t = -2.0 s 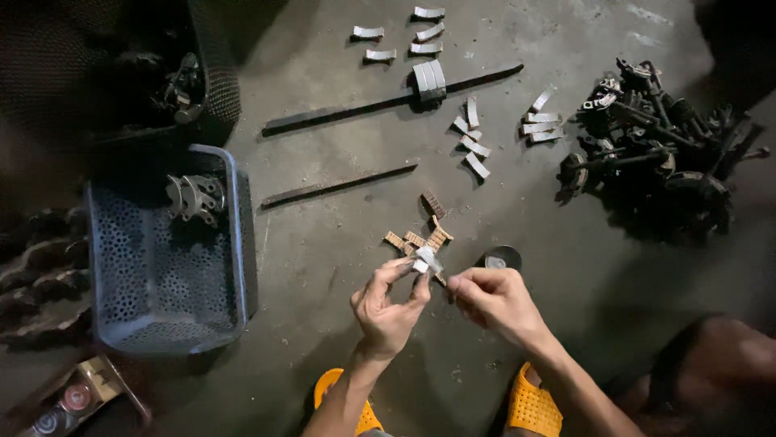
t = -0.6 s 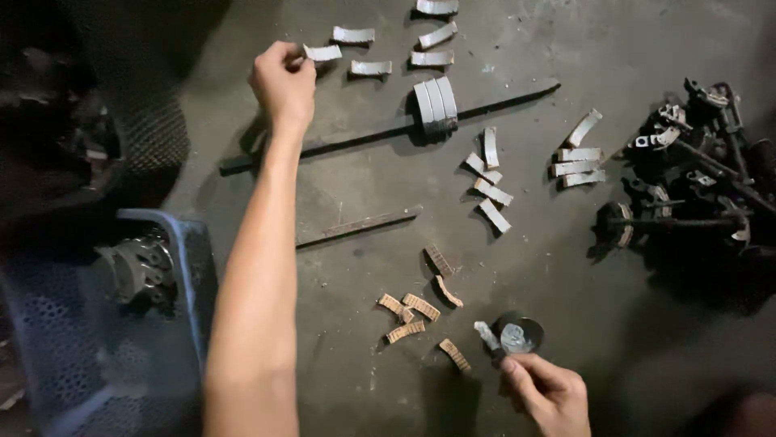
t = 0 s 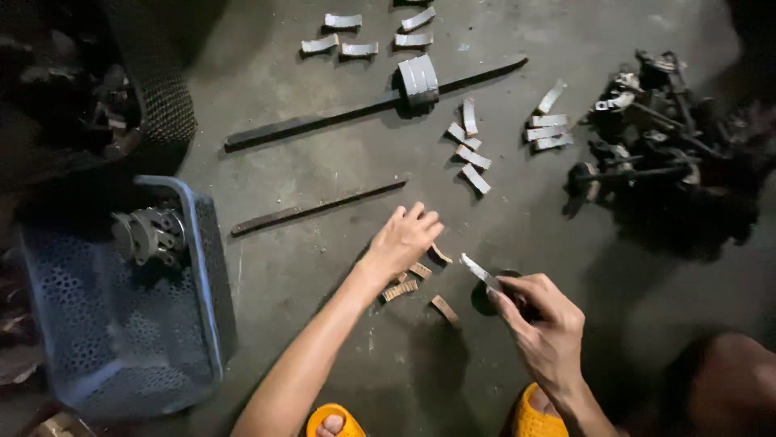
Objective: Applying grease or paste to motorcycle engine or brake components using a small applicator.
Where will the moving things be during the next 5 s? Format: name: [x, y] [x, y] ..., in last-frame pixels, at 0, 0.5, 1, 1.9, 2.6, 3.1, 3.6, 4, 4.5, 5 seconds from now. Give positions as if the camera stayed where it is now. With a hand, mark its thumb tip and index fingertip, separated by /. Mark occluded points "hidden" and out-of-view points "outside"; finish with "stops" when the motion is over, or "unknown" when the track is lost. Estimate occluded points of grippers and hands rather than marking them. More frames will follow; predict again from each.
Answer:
thin metal applicator blade: [483, 274] [527, 274] [531, 270] [453, 351] [464, 351] [466, 382] [455, 381] [469, 359] [468, 373] [457, 376]
small metal cup of paste: [506, 286] [506, 286] [492, 300] [418, 360] [430, 367] [431, 386] [429, 363] [439, 349] [436, 374] [414, 337]
left hand: [432, 237]/[440, 223] [415, 264]/[401, 253] [491, 326]/[464, 262] [383, 342]/[423, 319] [407, 344]/[435, 327] [400, 369]/[442, 345] [393, 336]/[446, 321] [415, 328]/[450, 321] [405, 359]/[447, 337] [366, 299]/[433, 312]
right hand: [496, 296]/[502, 280] [543, 291]/[548, 280] [535, 288]/[523, 281] [466, 384]/[475, 372] [498, 399]/[495, 356] [484, 414]/[491, 405] [486, 412]/[481, 400] [497, 406]/[505, 384] [484, 394]/[498, 397] [484, 403]/[482, 392]

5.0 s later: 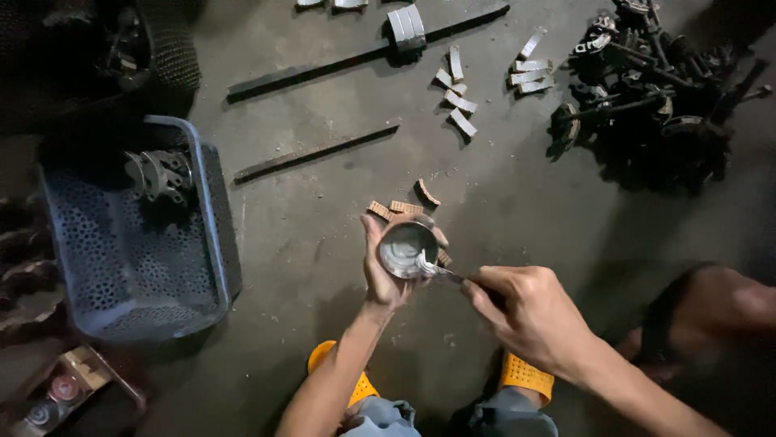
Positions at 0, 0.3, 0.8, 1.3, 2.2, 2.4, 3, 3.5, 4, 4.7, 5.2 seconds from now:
thin metal applicator blade: [446, 273] [447, 265] [453, 255] [450, 262] [436, 263] [453, 245] [447, 237] [466, 217] [462, 223] [452, 232] [446, 222]
small metal cup of paste: [407, 250] [409, 252] [425, 254] [429, 253] [411, 247] [390, 235] [305, 250] stops
curved friction pad: [381, 210] [381, 210] [381, 210] [381, 210] [381, 210] [381, 210] [381, 210] [366, 213] [396, 222] [409, 229] [401, 231]
left hand: [361, 217]/[423, 223] [383, 218]/[430, 226] [393, 225]/[437, 229] [396, 234]/[432, 226] [379, 220]/[426, 232] [368, 238]/[392, 222] [365, 214]/[364, 193] [356, 228]/[347, 213] [396, 255]/[376, 245] [412, 264]/[389, 260] [405, 259]/[380, 261]
right hand: [471, 293]/[470, 287] [473, 288]/[470, 276] [477, 282]/[486, 270] [468, 279]/[474, 277] [453, 277]/[449, 270] [468, 265]/[469, 258] [465, 248]/[466, 237] [489, 238]/[493, 217] [486, 248]/[480, 236] [474, 252]/[467, 257] [471, 238]/[471, 233]

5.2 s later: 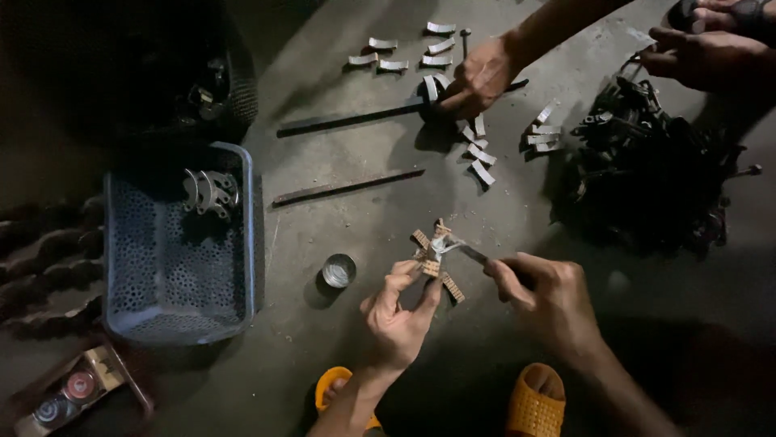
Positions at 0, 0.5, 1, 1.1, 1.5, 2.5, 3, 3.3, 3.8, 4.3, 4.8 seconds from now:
thin metal applicator blade: [470, 252] [467, 258] [511, 228] [483, 236] [484, 243] [480, 265] [476, 254] [509, 235] [504, 236] [470, 223] [461, 271]
curved friction pad: [435, 252] [443, 265] [441, 269] [441, 291] [437, 272] [441, 253] [448, 261] [445, 270] [442, 271] [459, 272] [437, 256]
left hand: [437, 278]/[416, 277] [450, 291]/[427, 291] [419, 274]/[423, 257] [425, 274]/[439, 258] [430, 280]/[429, 260] [442, 280]/[424, 274] [448, 289]/[430, 284] [426, 284]/[423, 264] [425, 282]/[422, 262] [453, 297]/[432, 257] [437, 279]/[419, 272]
right hand: [494, 267]/[492, 264] [487, 273]/[488, 263] [523, 257]/[520, 246] [499, 269]/[491, 258] [505, 268]/[497, 265] [505, 286]/[500, 280] [495, 273]/[496, 264] [523, 260]/[518, 253] [516, 260]/[518, 249] [481, 254]/[477, 245] [479, 289]/[471, 284]

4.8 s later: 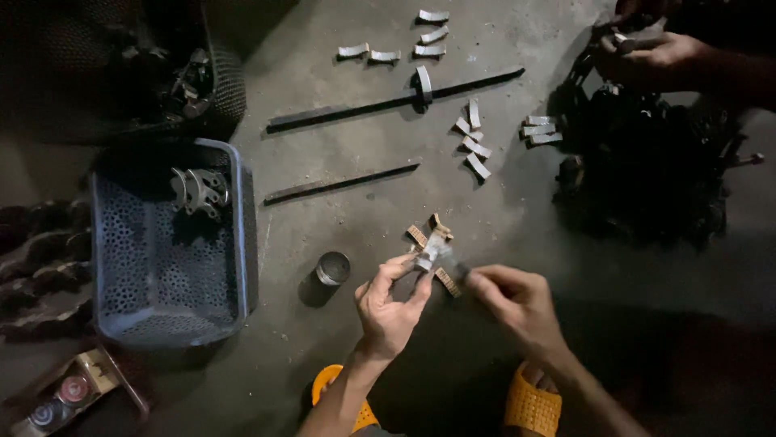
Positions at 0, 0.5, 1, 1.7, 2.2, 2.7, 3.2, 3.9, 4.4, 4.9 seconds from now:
thin metal applicator blade: [456, 265] [448, 266] [487, 227] [463, 267] [481, 231] [477, 196] [487, 218] [473, 229] [465, 223] [465, 225]
curved friction pad: [430, 250] [433, 251] [430, 261] [358, 96] [378, 20] stops
curved friction pad: [440, 226] [440, 226] [440, 226] [440, 226] [440, 226] [442, 222] [428, 235] [425, 208] [432, 220] [443, 231]
left hand: [431, 273]/[413, 267] [434, 276]/[416, 273] [427, 287]/[407, 279] [348, 92]/[342, 87] [361, 16]/[355, 7] [442, 216]/[429, 214] [424, 232]/[430, 224] [422, 236]/[406, 220] [434, 250]/[415, 239] [447, 260]/[428, 256]
right hand: [474, 282]/[466, 277] [469, 285]/[466, 274] [504, 250]/[500, 245] [481, 285]/[485, 282] [498, 246]/[497, 241] [491, 216]/[489, 205] [501, 238]/[507, 222] [492, 253]/[482, 254] [485, 246]/[479, 244] [484, 242]/[482, 236]

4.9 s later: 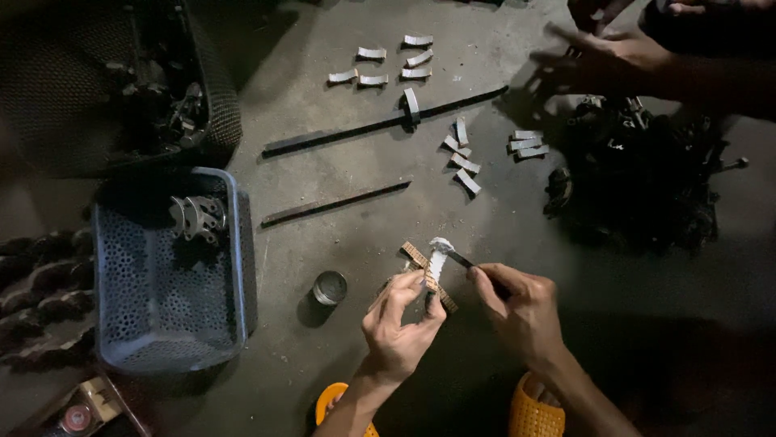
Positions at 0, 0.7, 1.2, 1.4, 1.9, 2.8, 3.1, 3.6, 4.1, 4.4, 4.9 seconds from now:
thin metal applicator blade: [457, 257] [431, 238] [449, 264] [439, 278] [449, 262] [483, 295] [476, 242] [464, 237] [441, 273] [460, 271] [463, 256]
curved friction pad: [435, 265] [436, 295] [422, 268] [423, 263] [430, 265] [330, 50] [334, 59] stops
curved friction pad: [413, 254] [413, 254] [413, 254] [413, 254] [413, 254] [413, 254] [413, 254] [394, 240] [431, 255] [429, 260] [437, 268]
left hand: [439, 294]/[419, 292] [425, 277]/[438, 253] [420, 284]/[403, 275] [423, 284]/[404, 284] [430, 283]/[410, 282] [316, 47]/[314, 38] [367, 141]/[344, 153] [395, 253]/[393, 240] [429, 283]/[411, 277] [430, 286]/[411, 282] [437, 300]/[419, 295]
right hand: [476, 275]/[474, 268] [449, 269]/[445, 258] [467, 281]/[458, 283] [458, 290]/[452, 296] [469, 277]/[468, 271] [500, 297]/[499, 294] [493, 259]/[490, 244] [481, 254]/[476, 251] [460, 288]/[454, 303] [481, 286]/[478, 278] [484, 276]/[480, 270]

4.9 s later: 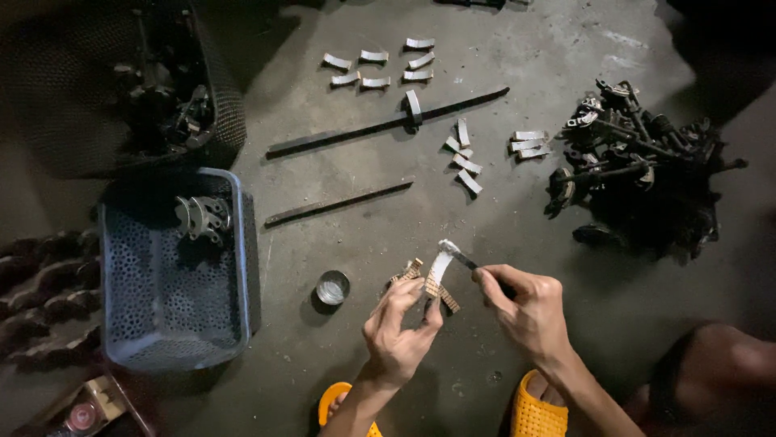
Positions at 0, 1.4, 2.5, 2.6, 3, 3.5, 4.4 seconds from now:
thin metal applicator blade: [462, 257] [452, 262] [481, 265] [480, 265] [474, 248] [467, 260] [443, 283]
curved friction pad: [436, 269] [424, 261] [301, 71] [305, 80] [312, 83] stops
curved friction pad: [411, 269] [411, 269] [411, 269] [411, 269] [411, 269] [407, 282] [432, 267]
left hand: [437, 301]/[418, 297] [424, 286]/[408, 281] [293, 77]/[287, 75] [293, 81]/[286, 74] [355, 186]/[344, 193] [402, 293]/[398, 282] [434, 298]/[416, 289]
right hand: [483, 277]/[479, 270] [472, 274]/[469, 279] [496, 279]/[490, 282] [496, 278]/[490, 280] [490, 261]/[486, 259] [485, 277]/[480, 272] [461, 293]/[457, 309]

